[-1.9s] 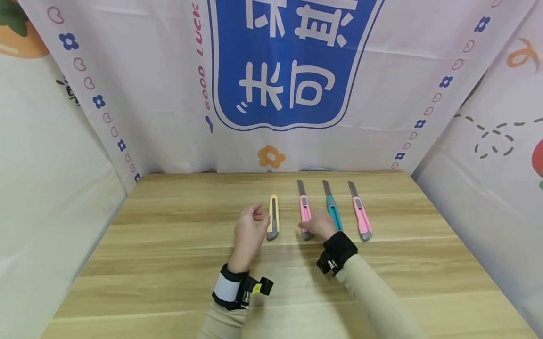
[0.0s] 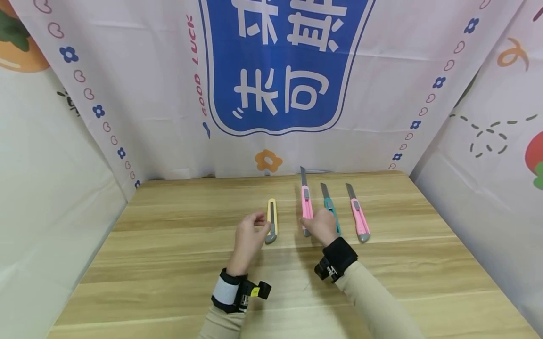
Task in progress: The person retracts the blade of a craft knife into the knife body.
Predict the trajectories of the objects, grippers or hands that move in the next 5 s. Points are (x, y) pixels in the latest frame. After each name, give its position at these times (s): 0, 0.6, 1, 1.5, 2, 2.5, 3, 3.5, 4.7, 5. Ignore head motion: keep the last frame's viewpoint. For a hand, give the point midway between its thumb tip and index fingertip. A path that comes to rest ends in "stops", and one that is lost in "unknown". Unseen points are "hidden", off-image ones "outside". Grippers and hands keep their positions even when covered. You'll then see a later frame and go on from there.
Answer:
pink craft knife: (307, 208) (302, 207) (297, 208) (295, 208) (293, 206) (303, 221) (305, 230) stops
left hand: (261, 218) (288, 230) (288, 233) (288, 236) (289, 235) (296, 254) (298, 263) (300, 265) (299, 264) (297, 262)
right hand: (296, 223) (291, 220) (285, 224) (284, 224) (288, 211) (295, 205) (293, 207) stops

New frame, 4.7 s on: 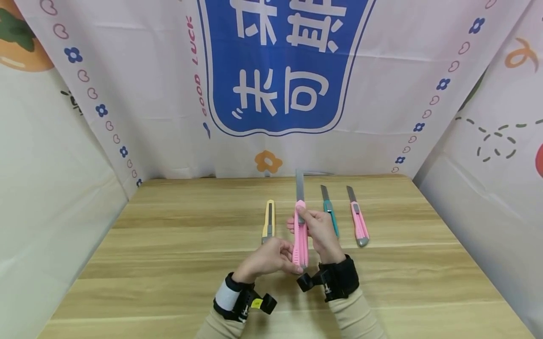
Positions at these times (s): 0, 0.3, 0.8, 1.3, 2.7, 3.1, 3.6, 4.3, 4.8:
pink craft knife: (300, 234) (298, 231) (296, 231) (297, 232) (294, 231) (294, 230) (294, 231) (293, 229) (292, 224)
left hand: (293, 266) (291, 264) (288, 264) (290, 264) (287, 263) (287, 263) (287, 263) (285, 261) (285, 254)

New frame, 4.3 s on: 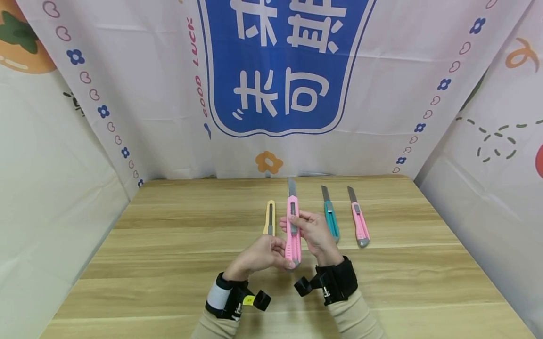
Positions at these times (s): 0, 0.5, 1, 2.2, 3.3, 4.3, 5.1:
pink craft knife: (294, 230) (293, 224) (294, 225) (292, 225) (291, 224) (290, 216) (291, 217)

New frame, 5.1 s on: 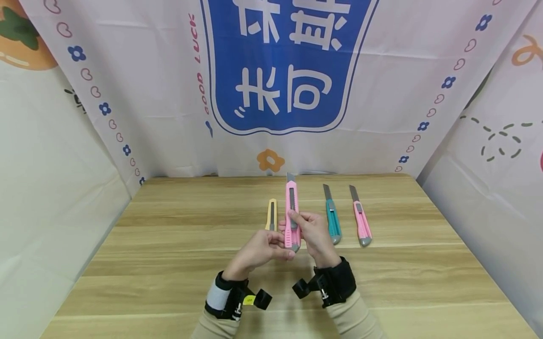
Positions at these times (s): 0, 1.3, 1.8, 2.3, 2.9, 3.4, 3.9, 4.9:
left hand: (286, 252) (285, 249) (285, 249) (284, 248) (283, 247) (282, 246) (282, 244) (281, 239)

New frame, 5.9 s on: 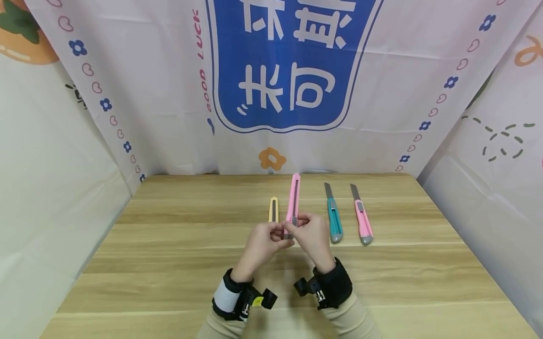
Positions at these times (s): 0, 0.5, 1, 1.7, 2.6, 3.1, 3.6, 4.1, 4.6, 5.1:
pink craft knife: (293, 205) (304, 213) (303, 216) stops
left hand: (283, 236) (275, 227) (271, 225) stops
right hand: (282, 220) (293, 226) (296, 227) (294, 227) (305, 222) (324, 225) (323, 228) (325, 227) (327, 226) (322, 223)

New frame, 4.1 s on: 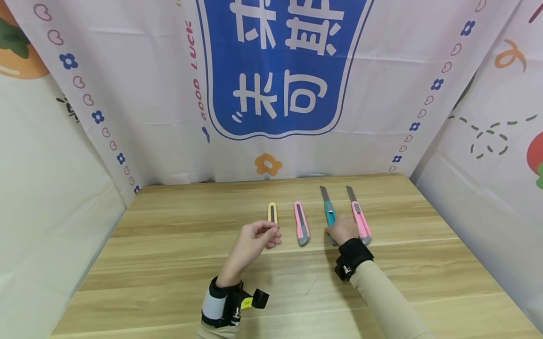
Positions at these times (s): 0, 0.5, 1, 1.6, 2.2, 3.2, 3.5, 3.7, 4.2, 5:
teal craft knife: (331, 218) (331, 218) (329, 214) (314, 208) (299, 208) (295, 207) (298, 215) (299, 218) (307, 229) (309, 231)
left hand: (271, 228) (270, 228) (271, 229) (275, 233) (289, 236) (289, 241) (292, 249) (293, 254) (294, 263) (294, 267)
right hand: (324, 230) (326, 229) (321, 227) (304, 220) (288, 221) (286, 213) stops

